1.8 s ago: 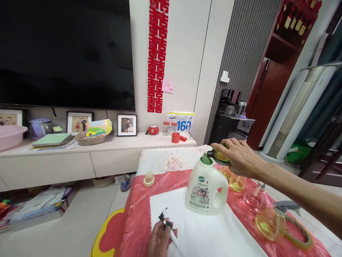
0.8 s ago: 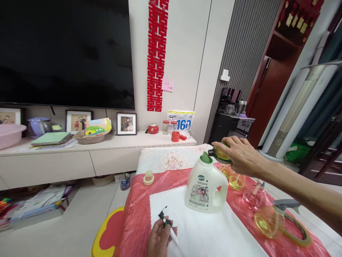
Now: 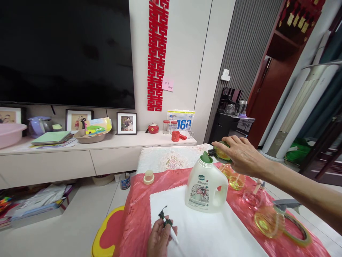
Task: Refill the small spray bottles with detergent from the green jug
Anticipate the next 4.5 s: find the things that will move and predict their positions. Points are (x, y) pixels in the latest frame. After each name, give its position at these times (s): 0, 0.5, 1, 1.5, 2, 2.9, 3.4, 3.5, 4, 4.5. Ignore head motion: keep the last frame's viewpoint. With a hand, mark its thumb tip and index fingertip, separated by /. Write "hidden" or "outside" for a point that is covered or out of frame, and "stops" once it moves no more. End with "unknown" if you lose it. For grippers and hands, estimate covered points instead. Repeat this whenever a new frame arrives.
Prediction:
dark green dispenser bottle: (223, 152) (223, 151) (223, 150) (222, 150) (222, 149) (221, 148) (221, 147) (221, 147) (220, 144) (220, 143)
right hand: (238, 157)/(214, 145) (238, 156)/(214, 144) (237, 155)/(213, 145) (236, 154)/(213, 144) (237, 152)/(213, 145) (234, 151)/(212, 144) (233, 150)/(211, 143) (233, 149)/(211, 143) (230, 147)/(210, 143) (226, 146)/(209, 143)

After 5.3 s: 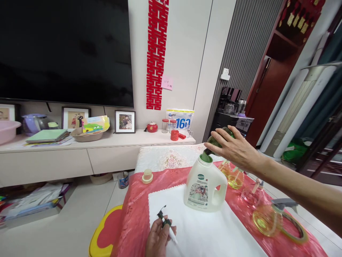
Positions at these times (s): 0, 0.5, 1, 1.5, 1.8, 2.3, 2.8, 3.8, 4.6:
dark green dispenser bottle: (219, 141) (221, 149) (222, 231) (216, 242) (211, 249) outside outside (203, 256) outside
black pump head with white tube: (166, 221) (165, 223) (163, 218) (157, 214) (165, 219) (181, 231) (184, 232) (172, 226) (173, 228)
left hand: (170, 222)/(165, 219) (167, 222)/(163, 220) (167, 221)/(163, 216) (161, 216)/(156, 212) (169, 222)/(163, 218) (187, 237)/(180, 225) (189, 241)/(184, 227) (176, 229)/(173, 222) (176, 230)/(175, 232)
right hand: (225, 147)/(208, 143) (234, 153)/(213, 144) (229, 245)/(217, 207) outside/(210, 220) outside/(204, 226) outside/(204, 227) outside/(211, 231) outside/(215, 226) outside/(202, 231)

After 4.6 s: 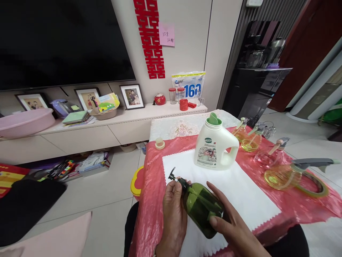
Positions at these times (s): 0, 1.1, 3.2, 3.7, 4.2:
dark green dispenser bottle: (204, 208) (197, 201) (175, 138) (175, 131) (174, 131)
black pump head with white tube: (179, 181) (171, 180) (172, 126) (171, 121) (170, 120)
left hand: (181, 182)/(182, 183) (175, 182)/(177, 180) (173, 132)/(172, 128) (171, 125)/(169, 123) (171, 126)/(166, 123)

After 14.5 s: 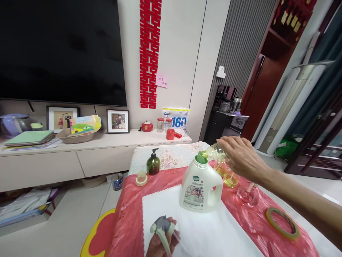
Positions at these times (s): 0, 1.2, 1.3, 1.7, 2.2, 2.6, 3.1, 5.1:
ribbed clear yellow spray bottle: (219, 152) (216, 240) (212, 243) (207, 252) (205, 256) outside outside (172, 167)
gray and pale green spray trigger head: (162, 227) (157, 218) (159, 222) (167, 235) (168, 240) (168, 239) (167, 236) (167, 150)
left hand: (168, 233)/(165, 223) (168, 220)/(163, 214) (171, 224)/(165, 215) (180, 239)/(173, 225) (181, 241)/(176, 227) (181, 242)/(176, 229) (180, 241)/(176, 226) (172, 156)/(167, 153)
right hand: (233, 155)/(219, 142) (227, 249)/(213, 219) (221, 255)/(210, 223) outside/(206, 227) outside/(205, 228) outside/(206, 232) (217, 244)/(197, 237) unknown

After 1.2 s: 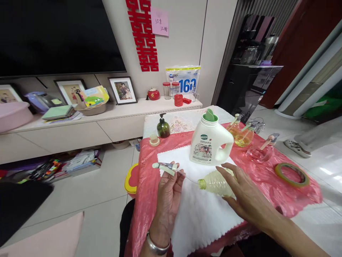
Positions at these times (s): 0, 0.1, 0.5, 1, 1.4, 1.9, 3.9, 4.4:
ribbed clear yellow spray bottle: (219, 183) (215, 185) (210, 191) (208, 193) (209, 196) (207, 203) (178, 128) (178, 126)
gray and pale green spray trigger head: (167, 167) (168, 170) (175, 178) (175, 181) (175, 181) (174, 178) (172, 111) (175, 112)
left hand: (176, 169)/(172, 165) (179, 171)/(174, 165) (185, 181)/(180, 172) (187, 182)/(183, 173) (186, 183)/(183, 174) (185, 182)/(183, 172) (178, 117)/(172, 115) (177, 113)/(175, 114)
right hand: (229, 190)/(218, 169) (223, 193)/(215, 172) (212, 198)/(211, 174) (209, 200)/(209, 175) (208, 206)/(210, 178) (220, 186)/(202, 181) unknown

